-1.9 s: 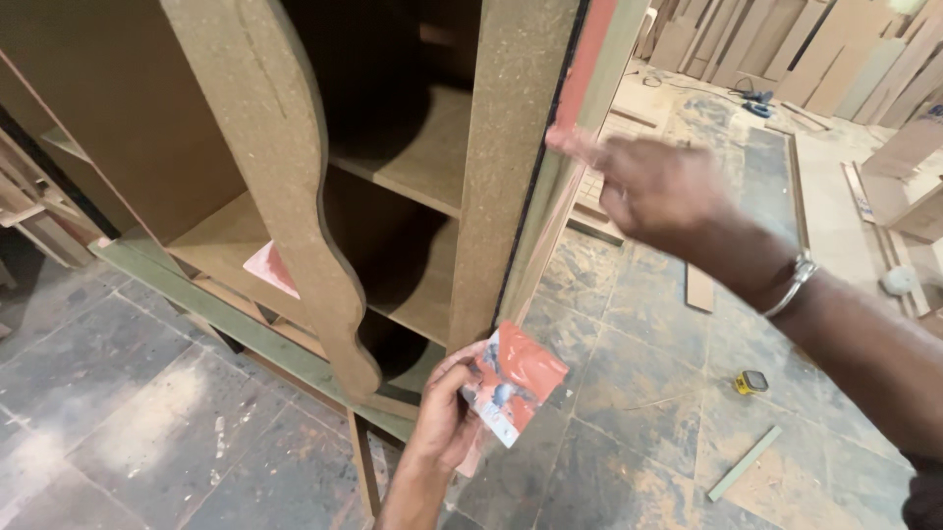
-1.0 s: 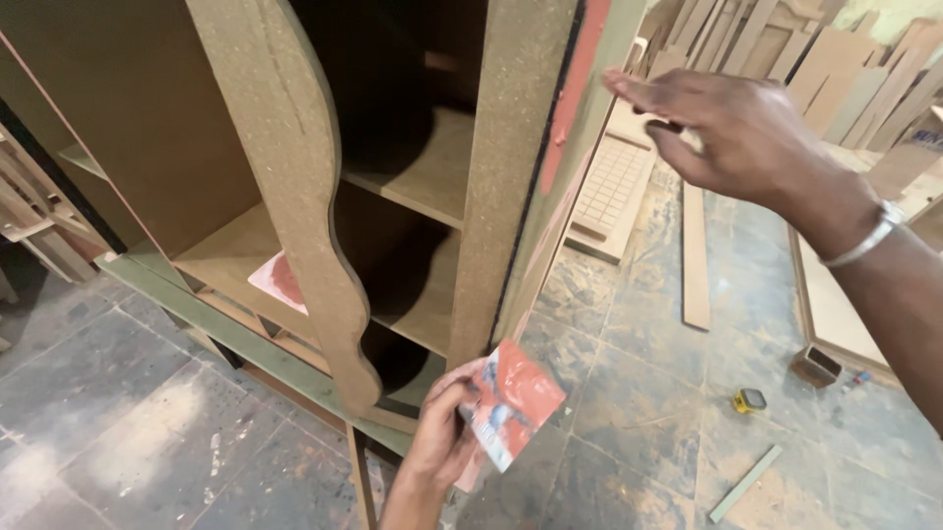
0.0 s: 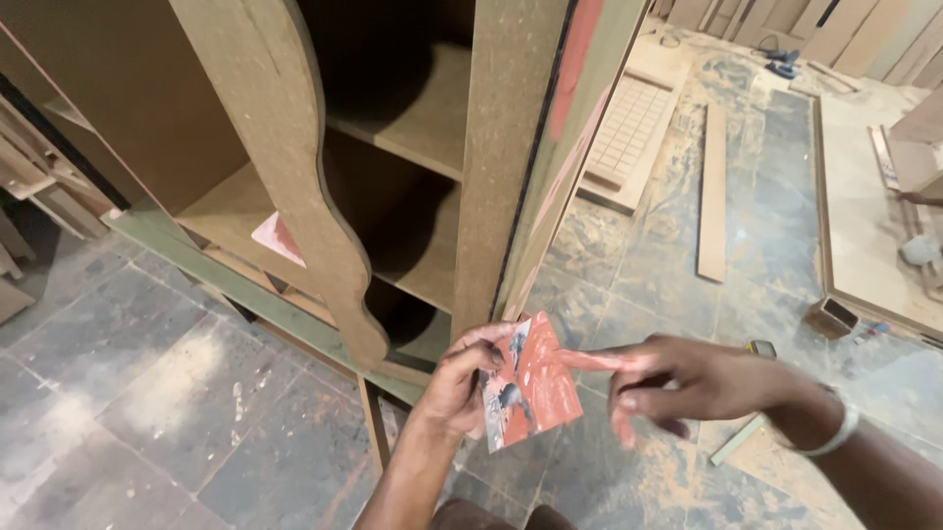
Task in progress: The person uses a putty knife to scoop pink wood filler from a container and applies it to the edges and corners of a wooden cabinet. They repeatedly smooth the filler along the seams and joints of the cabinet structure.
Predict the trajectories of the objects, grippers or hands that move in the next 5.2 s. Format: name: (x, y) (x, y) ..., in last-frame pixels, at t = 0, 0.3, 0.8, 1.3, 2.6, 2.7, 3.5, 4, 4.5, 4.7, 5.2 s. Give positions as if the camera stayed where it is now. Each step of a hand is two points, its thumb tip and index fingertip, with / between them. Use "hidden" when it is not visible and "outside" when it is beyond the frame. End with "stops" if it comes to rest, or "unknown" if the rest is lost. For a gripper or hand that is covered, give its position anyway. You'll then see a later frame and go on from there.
flat metal putty scraper coated with pink filler: (530, 380) (531, 365) (495, 355) (504, 364) (469, 377) (478, 375) (497, 409) (507, 423) (493, 402) (472, 376) (475, 378)
left hand: (494, 366)/(522, 330) (494, 349)/(514, 323) (455, 349)/(474, 320) (463, 360)/(479, 331) (435, 375)/(450, 347) (443, 374)/(460, 346) (457, 397)/(475, 366) (473, 407)/(492, 378) (465, 388)/(483, 367) (441, 375)/(461, 347) (450, 372)/(464, 349)
right hand: (619, 399)/(558, 352) (604, 400)/(551, 362) (608, 118)/(594, 36) (631, 52)/(641, 3) (595, 156)/(566, 115) (579, 150)/(556, 96) (544, 385)/(502, 336) (547, 437)/(513, 368) (556, 431)/(516, 404) (564, 328)/(550, 283) (603, 201)/(582, 187)

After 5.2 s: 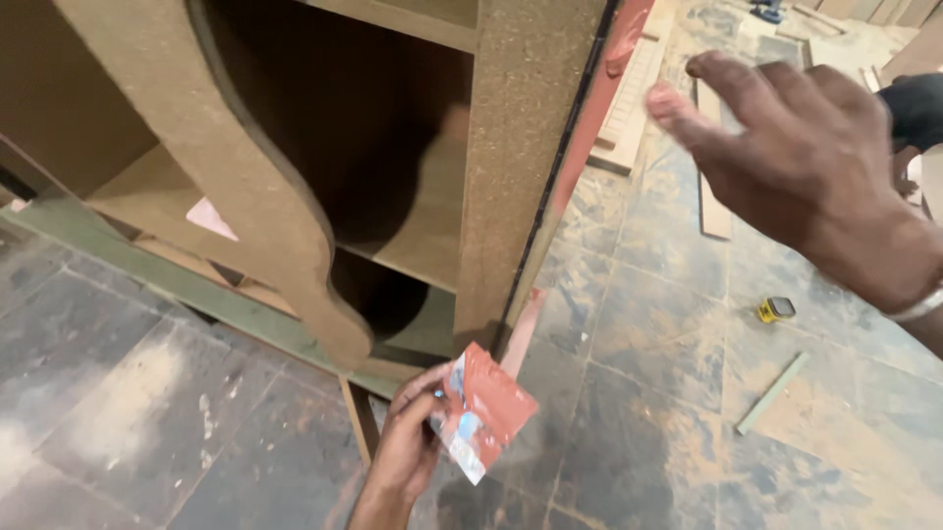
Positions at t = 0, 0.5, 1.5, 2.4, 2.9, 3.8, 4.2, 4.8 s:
flat metal putty scraper coated with pink filler: (483, 411) (478, 399) (470, 403) (464, 445) (468, 446) (457, 427) stops
left hand: (444, 405)/(464, 366) (443, 392)/(460, 365) (437, 398)/(452, 370) (439, 434)/(456, 410) (447, 431)/(466, 417) (432, 424)/(447, 399) stops
right hand: (713, 88)/(669, 65) (620, 176)/(602, 146) (608, 219)/(597, 198) (520, 466)/(473, 460) (503, 482)/(476, 464) (553, 223)/(565, 217) (562, 215)/(576, 214) (543, 286)/(517, 256)

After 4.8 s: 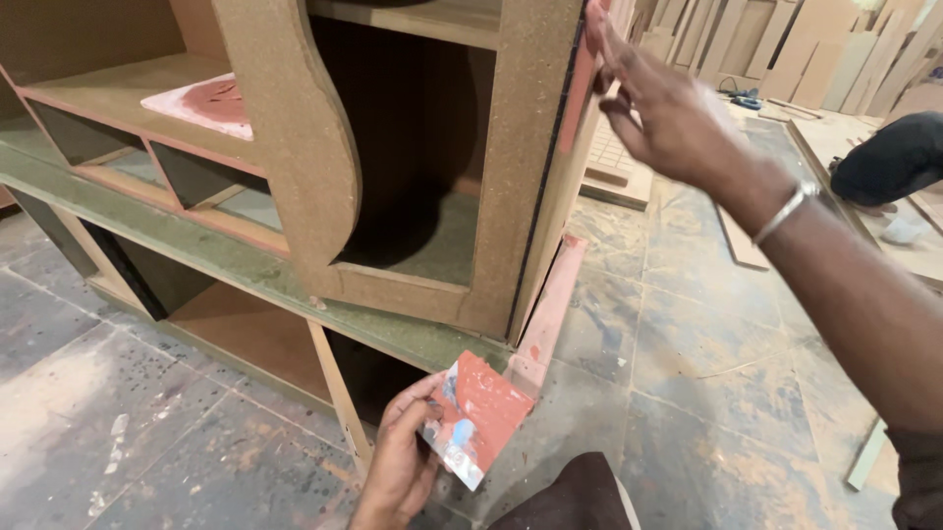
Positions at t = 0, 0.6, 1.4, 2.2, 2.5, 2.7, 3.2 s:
flat metal putty scraper coated with pink filler: (476, 418) (482, 440) (503, 456) (492, 418) (494, 420) (500, 446) (499, 429)
left hand: (435, 411)/(455, 379) (441, 432)/(467, 393) (457, 427)/(483, 389) (452, 402)/(485, 361) (457, 403)/(491, 362) (462, 418)/(495, 377) (460, 405)/(485, 379)
right hand: (610, 117)/(584, 32) (599, 49)/(588, 59) (588, 469)/(512, 427) (576, 16)/outside (579, 187)/(544, 122) (585, 431)/(520, 386) (570, 485)/(519, 448)

